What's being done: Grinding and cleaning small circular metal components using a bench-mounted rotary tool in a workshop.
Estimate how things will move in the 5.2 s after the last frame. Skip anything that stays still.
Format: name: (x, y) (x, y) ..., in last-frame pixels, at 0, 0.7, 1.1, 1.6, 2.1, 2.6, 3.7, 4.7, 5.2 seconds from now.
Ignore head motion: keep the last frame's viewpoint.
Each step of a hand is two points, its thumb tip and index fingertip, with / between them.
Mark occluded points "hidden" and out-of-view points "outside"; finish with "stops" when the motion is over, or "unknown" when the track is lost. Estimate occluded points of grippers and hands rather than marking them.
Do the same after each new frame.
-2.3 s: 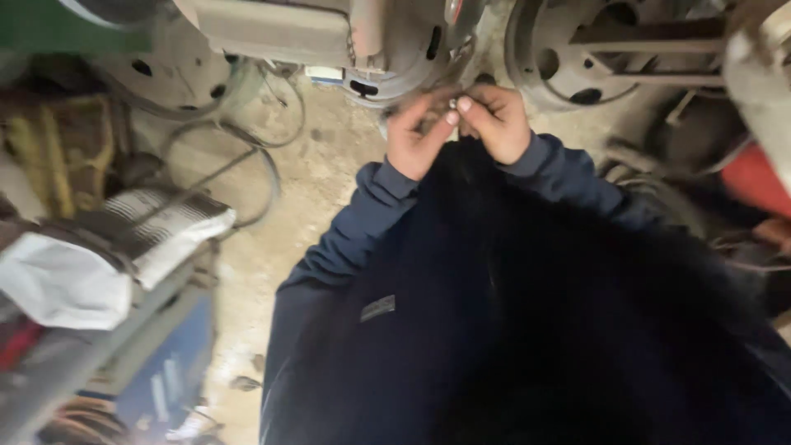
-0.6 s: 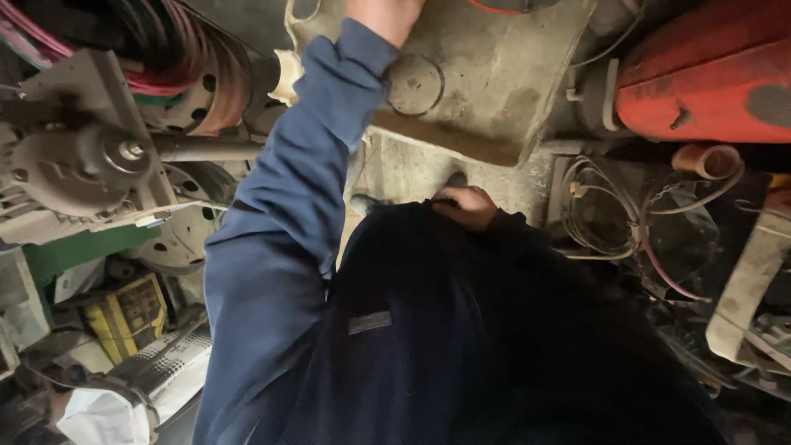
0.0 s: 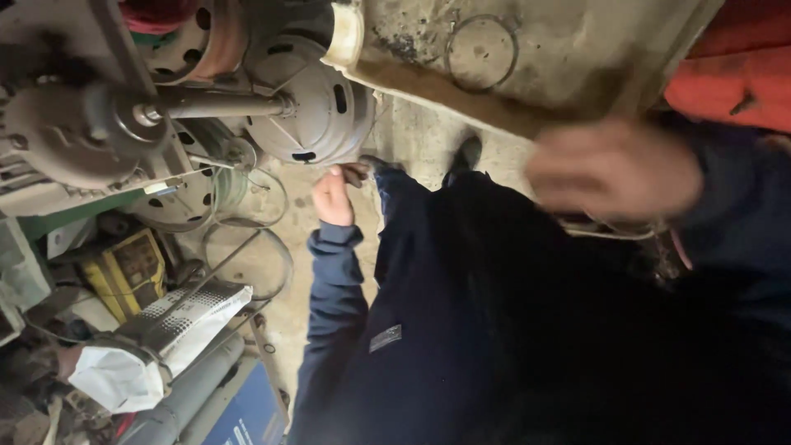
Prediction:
small round metal part: hidden hidden hidden (287, 202) (241, 200) (229, 184) (232, 154) (226, 140) (229, 132)
left hand: (330, 163)/(355, 184) (357, 168)/(357, 164) (338, 169)/(359, 174) (293, 216)/(287, 193) (244, 204)/(237, 198) (231, 190)/(226, 184) (245, 161)/(244, 148) (261, 166)/(224, 141) (265, 164)/(229, 137)

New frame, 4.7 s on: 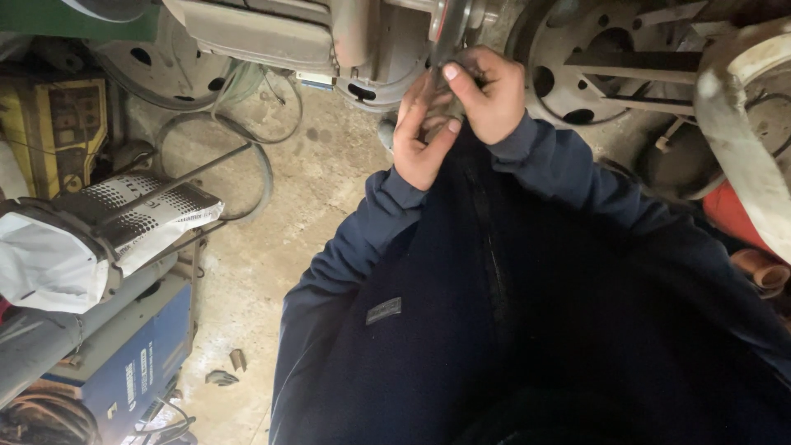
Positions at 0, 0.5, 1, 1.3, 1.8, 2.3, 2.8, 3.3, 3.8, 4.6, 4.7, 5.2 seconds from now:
small round metal part: (442, 78) (445, 69) (448, 67) (449, 68) (449, 70) (443, 73) (424, 98) (434, 102) (434, 83) (430, 77) (430, 76) (431, 101)
left hand: (454, 125)/(435, 77) (453, 124)/(432, 73) (452, 123)/(433, 74) (448, 117)/(432, 72) (443, 119)/(427, 75) (434, 116)/(430, 84) (425, 111)/(426, 89) (426, 111)/(427, 88) (431, 104)/(422, 82) (433, 109)/(419, 74) (433, 110)/(419, 77) (425, 108)/(424, 94)
right hand: (449, 70)/(451, 68) (454, 63)/(448, 67) (457, 60)/(451, 73) (459, 60)/(455, 81) (456, 63)/(447, 73) (457, 65)/(440, 66) (437, 94)/(434, 107) (435, 112)/(438, 103) (440, 90)/(440, 88) (438, 76)/(439, 77) (437, 75)/(442, 79) (439, 99)/(443, 92)

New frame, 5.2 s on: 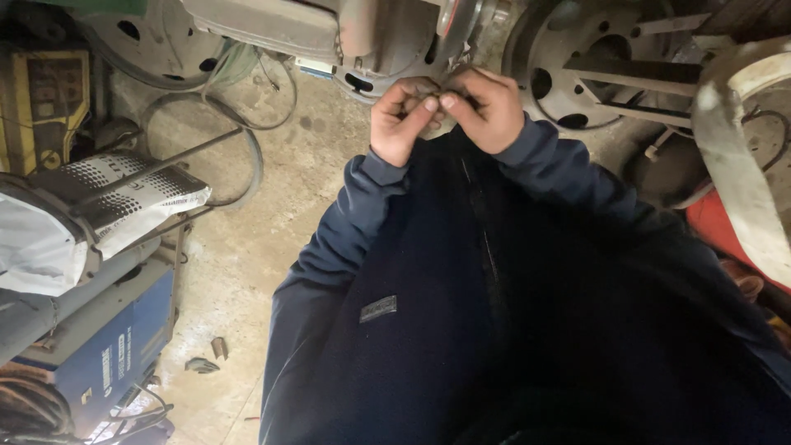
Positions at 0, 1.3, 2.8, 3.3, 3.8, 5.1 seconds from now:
small round metal part: (438, 98) (443, 67) (436, 80) (441, 68) stops
left hand: (431, 105)/(431, 90) (440, 97)/(431, 61) (429, 86)/(429, 69) (433, 97)/(427, 64) (437, 98)/(428, 61) (435, 99)/(430, 69)
right hand: (446, 96)/(451, 90) (452, 67)/(455, 72) (441, 89)/(446, 74) (450, 73)/(452, 64) (449, 69)/(451, 69) (450, 75)/(443, 81)

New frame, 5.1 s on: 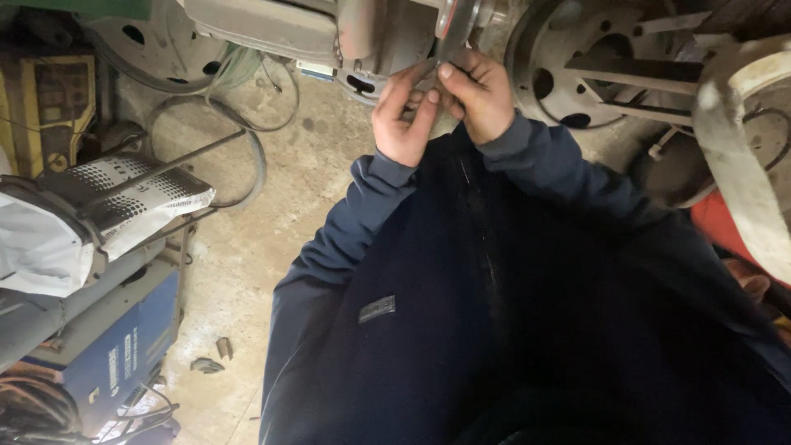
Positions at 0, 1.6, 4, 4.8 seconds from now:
left hand: (432, 92)/(426, 62) outside outside (529, 153)/(533, 138)
right hand: (447, 67)/(440, 74) (624, 209)/(619, 195) (638, 212)/(632, 196) (539, 150)/(547, 137)

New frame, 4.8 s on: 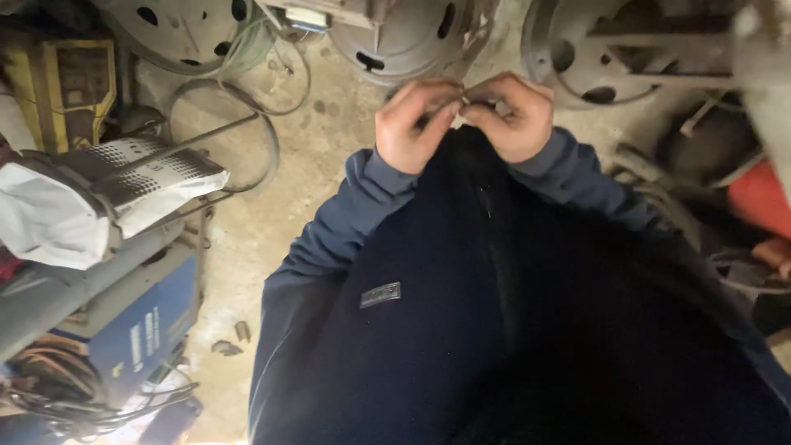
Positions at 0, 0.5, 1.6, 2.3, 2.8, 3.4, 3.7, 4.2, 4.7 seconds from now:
small round metal part: (465, 100) (431, 64) (440, 49) (447, 43) (447, 43) (434, 68) (431, 76) (440, 73) (442, 52)
left hand: (453, 109)/(453, 92) (433, 114)/(418, 66) (441, 106)/(425, 51) (442, 101)/(429, 50) (440, 96)/(430, 49) (426, 86)/(422, 60) (428, 86)/(427, 72) (430, 80)/(430, 73) (444, 100)/(427, 51)
right hand: (467, 109)/(474, 95) (436, 69)/(441, 57) (449, 50)/(451, 59) (456, 38)/(444, 54) (460, 36)/(443, 44) (449, 62)/(440, 79) (442, 77)/(444, 76) (445, 85)/(447, 71) (449, 55)/(455, 54)

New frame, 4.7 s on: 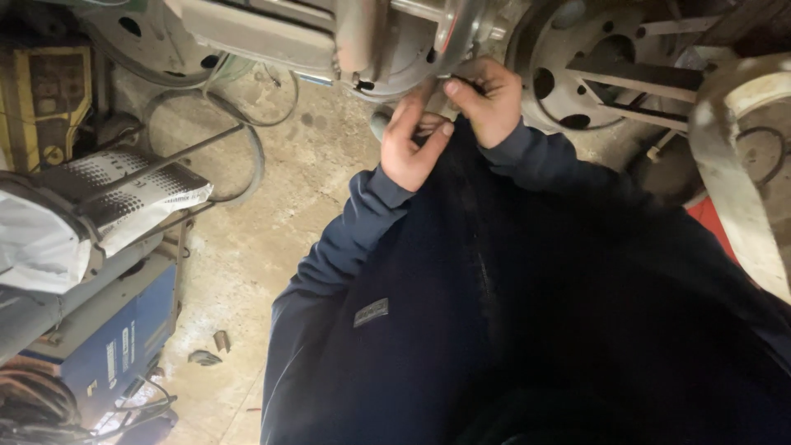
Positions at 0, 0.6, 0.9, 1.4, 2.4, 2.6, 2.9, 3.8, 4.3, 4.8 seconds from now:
small round metal part: (441, 82) (434, 78) (434, 78) (432, 92) (438, 90) (440, 82) (439, 80) (449, 76) (452, 73) (474, 112)
left hand: (443, 129)/(426, 81) (440, 126)/(421, 76) (438, 124)/(422, 74) (431, 115)/(419, 82) (432, 99)/(427, 83) (432, 98)/(426, 78) (432, 96)/(421, 73) (441, 105)/(440, 78) (444, 107)/(439, 72) (469, 128)/(469, 98)
right hand: (448, 84)/(454, 83) (443, 79)/(447, 79) (441, 78)/(448, 80) (441, 91)/(449, 87) (444, 96)/(442, 86) (447, 88)/(447, 89) (446, 78)/(442, 82) (458, 73)/(441, 89) (464, 68)/(446, 77) (491, 107)/(480, 111)

